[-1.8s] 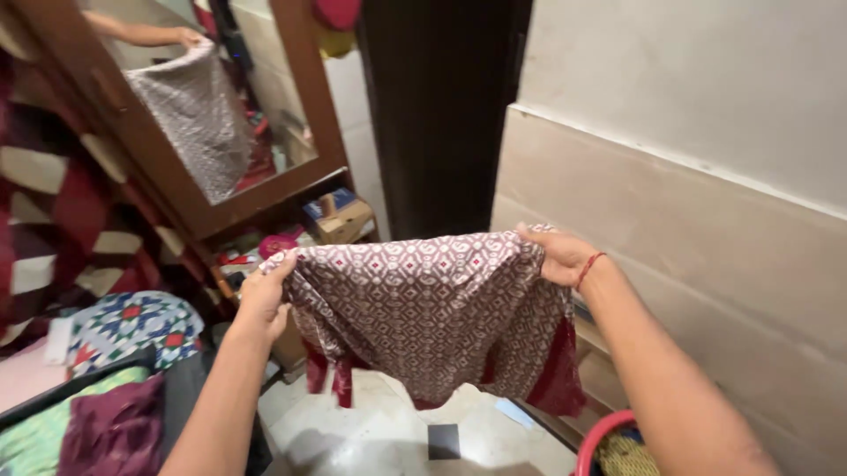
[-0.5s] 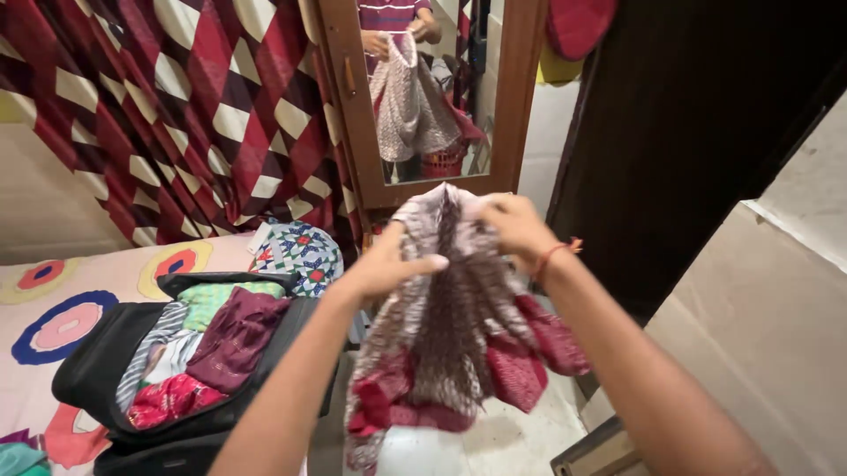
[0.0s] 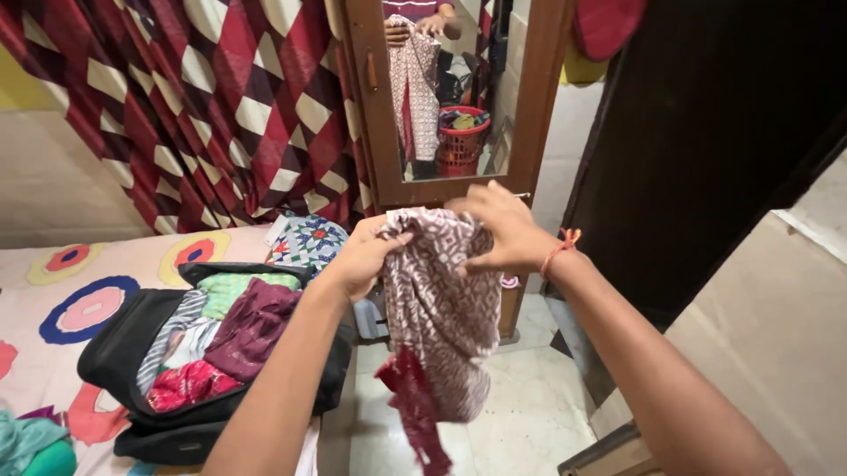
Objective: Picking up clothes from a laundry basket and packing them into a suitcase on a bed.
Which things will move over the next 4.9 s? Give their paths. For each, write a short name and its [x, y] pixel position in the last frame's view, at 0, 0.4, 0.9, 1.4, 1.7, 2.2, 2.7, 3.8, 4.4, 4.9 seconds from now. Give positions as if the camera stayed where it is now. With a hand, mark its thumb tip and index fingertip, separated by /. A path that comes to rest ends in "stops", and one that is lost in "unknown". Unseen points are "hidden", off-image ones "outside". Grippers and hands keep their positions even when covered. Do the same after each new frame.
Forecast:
maroon and white patterned garment: [439, 311] [406, 301] [294, 414] [198, 417] [170, 432] [105, 404] [62, 247] [199, 315] [189, 310] [185, 306]
left hand: [411, 234]/[423, 219] [341, 232]/[356, 227] [225, 302]/[263, 310] [31, 394]/[137, 379] [84, 428]/[134, 406] [2, 364]/[41, 359] [14, 240]/[15, 225] [166, 317]/[178, 302] [140, 323]/[141, 309] [138, 320]/[144, 304]
right hand: [462, 262]/[455, 196] [435, 258]/[432, 259] [354, 316]/[347, 318] [264, 385]/[256, 388] [222, 381]/[212, 387] [202, 367]/[189, 362] [106, 189]/[104, 188] [222, 349]/[245, 338] [131, 350]/[164, 309] [143, 333]/[153, 320]

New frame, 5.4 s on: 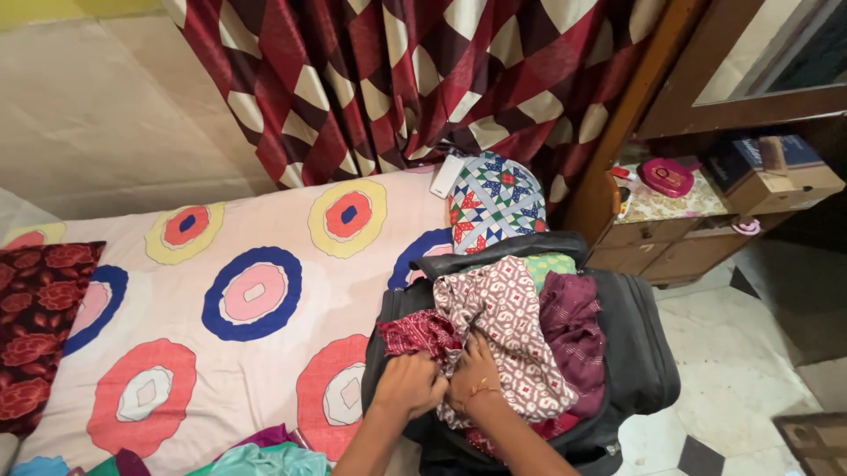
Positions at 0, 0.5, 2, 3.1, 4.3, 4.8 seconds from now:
maroon and white patterned garment: [500, 337] [507, 335] [503, 337] [502, 352] [511, 359] [509, 342]
left hand: [443, 380]/[429, 381] [430, 348]/[410, 319] [452, 316]/[444, 312] [525, 349]/[517, 311] [547, 339]/[516, 285] [548, 336]/[522, 295]
right hand: [441, 386]/[457, 356] [448, 376]/[440, 353] [460, 343]/[458, 322] [538, 371]/[551, 353] [530, 347]/[534, 303] [534, 339]/[531, 295]

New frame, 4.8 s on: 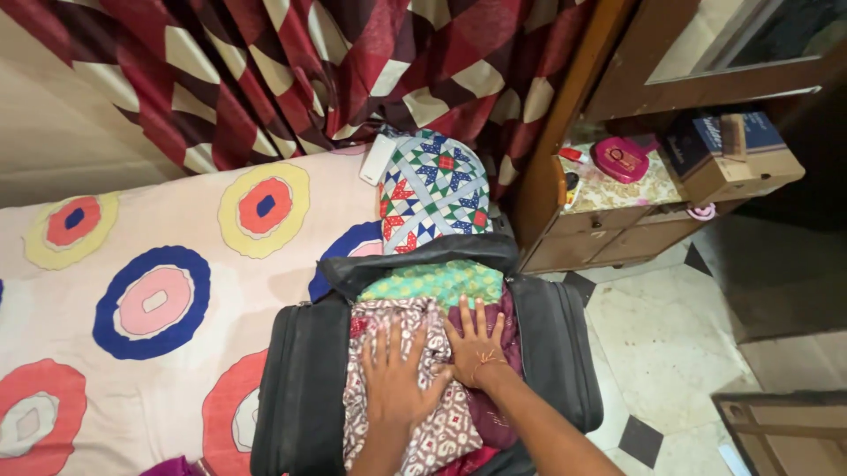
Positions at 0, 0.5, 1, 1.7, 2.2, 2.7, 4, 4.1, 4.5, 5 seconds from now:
maroon and white patterned garment: [408, 383] [402, 381] [406, 379] [399, 390] [384, 403] stops
left hand: [450, 378]/[423, 328] [444, 386]/[420, 338] [453, 444]/[420, 386] outside/[420, 399] outside/[417, 411] outside outside outside outside outside
right hand: [446, 368]/[446, 315] [444, 376]/[459, 336] [446, 382]/[464, 342] [448, 471]/[456, 382] outside/[469, 462] outside outside outside outside outside

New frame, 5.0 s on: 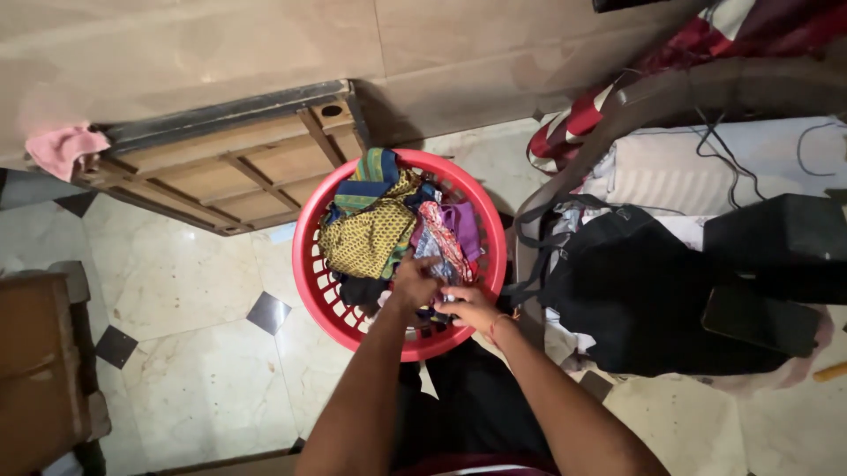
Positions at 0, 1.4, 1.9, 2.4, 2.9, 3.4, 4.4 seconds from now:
blue and white printed cloth: [437, 258] [448, 292] [325, 326] outside outside outside outside
left hand: [440, 282]/[435, 260] [456, 369]/[449, 343] [239, 383]/[290, 340] outside outside outside outside
right hand: [437, 309]/[438, 293] [436, 305]/[431, 307] outside/[281, 437] outside outside outside outside

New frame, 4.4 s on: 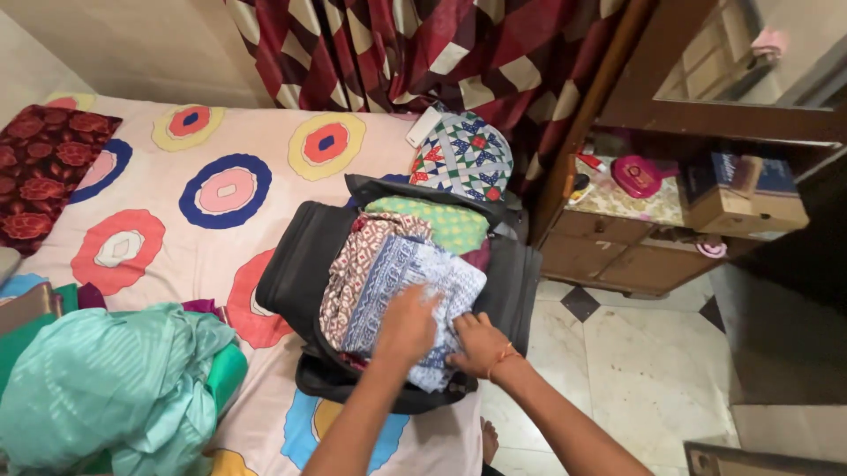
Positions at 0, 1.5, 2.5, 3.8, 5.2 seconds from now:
blue and white printed cloth: [417, 304] [424, 290] [427, 316] [433, 308] [418, 328]
left hand: [427, 317]/[439, 294] [454, 318]/[452, 287] [397, 366]/[380, 373] [413, 365]/[411, 290] outside
right hand: [451, 362]/[457, 327] [446, 311]/[445, 303] [415, 328]/[407, 313] [435, 360]/[421, 284] outside

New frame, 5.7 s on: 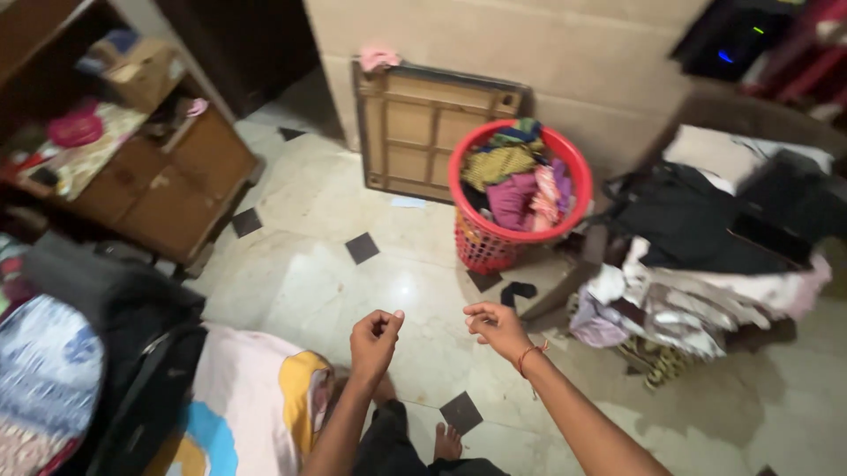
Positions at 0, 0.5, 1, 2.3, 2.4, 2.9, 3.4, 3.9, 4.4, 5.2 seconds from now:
pink garment: [511, 200] [511, 200] [511, 200] [520, 191] [519, 194] [523, 202] [556, 198] [581, 166] [523, 129] [315, 187]
left hand: [399, 314]/[396, 331] [487, 236]/[480, 250] [507, 197]/[500, 207] [535, 194]/[496, 175] [529, 196]/[489, 177] [527, 199]/[510, 197] [570, 195]/[564, 192] [526, 164]/[518, 168] [519, 118]/[507, 124] [265, 223]/[250, 240]
right hand: [471, 322]/[466, 313] [532, 266]/[530, 259] [547, 218]/[545, 214] [551, 188]/[550, 191] [553, 187]/[551, 191] [561, 188]/[560, 194] [565, 182]/[566, 179] [598, 154]/[588, 151] [558, 101]/[547, 105] [297, 129]/[270, 144]

